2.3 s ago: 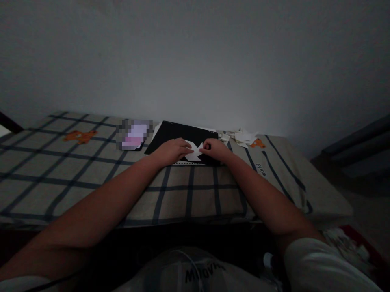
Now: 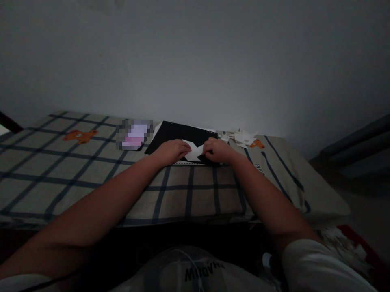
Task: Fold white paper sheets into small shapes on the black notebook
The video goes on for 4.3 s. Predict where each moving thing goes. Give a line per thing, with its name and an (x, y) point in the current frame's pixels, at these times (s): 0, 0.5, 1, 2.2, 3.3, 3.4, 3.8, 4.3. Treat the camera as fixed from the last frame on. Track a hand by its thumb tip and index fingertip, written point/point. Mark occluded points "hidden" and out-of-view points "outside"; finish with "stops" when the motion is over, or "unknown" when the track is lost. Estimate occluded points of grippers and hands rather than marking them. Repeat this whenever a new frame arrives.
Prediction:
folded white paper star: (193, 152) (194, 150) (197, 143) (246, 133) stops
left hand: (189, 153)/(192, 152) (188, 155)/(191, 152) (189, 148)/(188, 147) (240, 139)/(240, 131) (203, 148)/(206, 145) (185, 150)/(187, 148) (176, 162)/(177, 153) (177, 162)/(178, 158)
right hand: (207, 154)/(204, 156) (205, 150)/(200, 145) (207, 146)/(208, 148) (253, 133)/(251, 130) (209, 139)/(206, 138) (195, 146)/(193, 146) (192, 164)/(191, 155) (195, 156)/(192, 153)

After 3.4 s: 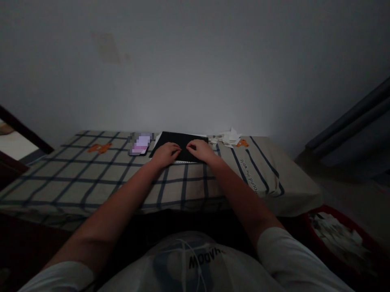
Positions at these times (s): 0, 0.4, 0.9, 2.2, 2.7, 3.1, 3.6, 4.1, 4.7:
white paper sheet: hidden hidden (181, 160) (177, 155) (180, 156) (180, 157) (182, 148) (178, 124) (180, 147)
left hand: (181, 152)/(183, 151) (174, 162)/(175, 156) (174, 161)/(175, 159) (174, 162)/(178, 160) (169, 161)/(177, 156) (170, 159)/(177, 153) (169, 141)/(174, 136) (173, 127)/(176, 123) (176, 160)/(176, 158)
right hand: (188, 149)/(187, 149) (187, 163)/(187, 156) (189, 156)/(186, 155) (191, 151)/(188, 150) (189, 152)/(187, 152) (189, 157)/(188, 158) (194, 136)/(194, 137) (202, 127)/(200, 124) (197, 160)/(198, 159)

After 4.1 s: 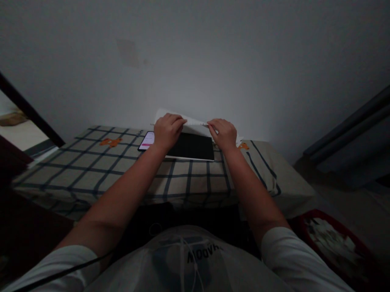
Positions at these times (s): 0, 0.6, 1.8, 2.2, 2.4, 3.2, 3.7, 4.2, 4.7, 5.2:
white paper sheet: (188, 123) (186, 145) stops
left hand: (184, 125)/(186, 122) (181, 157)/(182, 155) (193, 155)/(191, 156) (194, 154)/(192, 155) (194, 154)/(190, 155) (194, 154)/(191, 155) (193, 154)/(188, 156) (198, 159)/(199, 158) (201, 162)/(201, 158) (202, 165)/(202, 157)
right hand: (210, 127)/(207, 125) (201, 158)/(202, 158) (201, 155)/(201, 158) (201, 155)/(201, 157) (201, 155)/(201, 157) (203, 154)/(203, 156) (202, 154)/(204, 156) (202, 154)/(204, 156) (205, 154)/(207, 156) (208, 154)/(211, 156)

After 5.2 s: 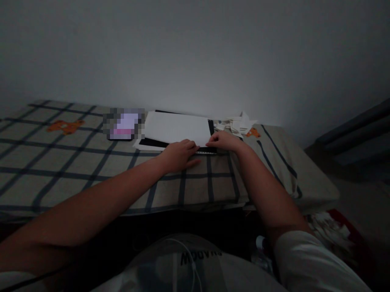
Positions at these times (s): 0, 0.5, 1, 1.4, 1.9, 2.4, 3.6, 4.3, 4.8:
left hand: (200, 162)/(200, 150) (201, 163)/(200, 151) (202, 164)/(205, 151) (202, 166)/(207, 151) (202, 167)/(207, 152) (202, 167)/(208, 152) (188, 147)/(189, 147) (191, 151)/(192, 150) (196, 157)/(194, 155)
right hand: (208, 145)/(210, 147) (212, 146)/(214, 148) (211, 146)/(214, 149) (212, 147)/(214, 149) (213, 147)/(209, 147) (211, 152)/(210, 151) (212, 153)/(208, 149) (208, 153)/(203, 147) (209, 153)/(203, 148)

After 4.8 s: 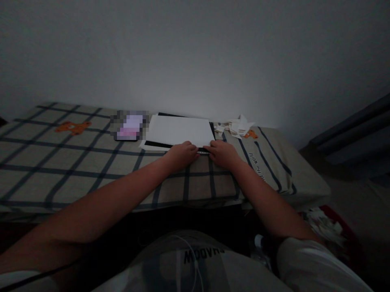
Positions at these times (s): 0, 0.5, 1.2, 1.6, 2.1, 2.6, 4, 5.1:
left hand: (199, 156)/(196, 155) (200, 156)/(197, 152) (199, 156)/(198, 152) (192, 157)/(194, 153) (188, 160)/(190, 152) stops
right hand: (210, 153)/(204, 148) (210, 153)/(205, 149) (208, 153)/(204, 149) (208, 153)/(205, 150) (208, 153)/(205, 150) (208, 153)/(206, 151) (194, 154)/(190, 150) (193, 154)/(190, 150)

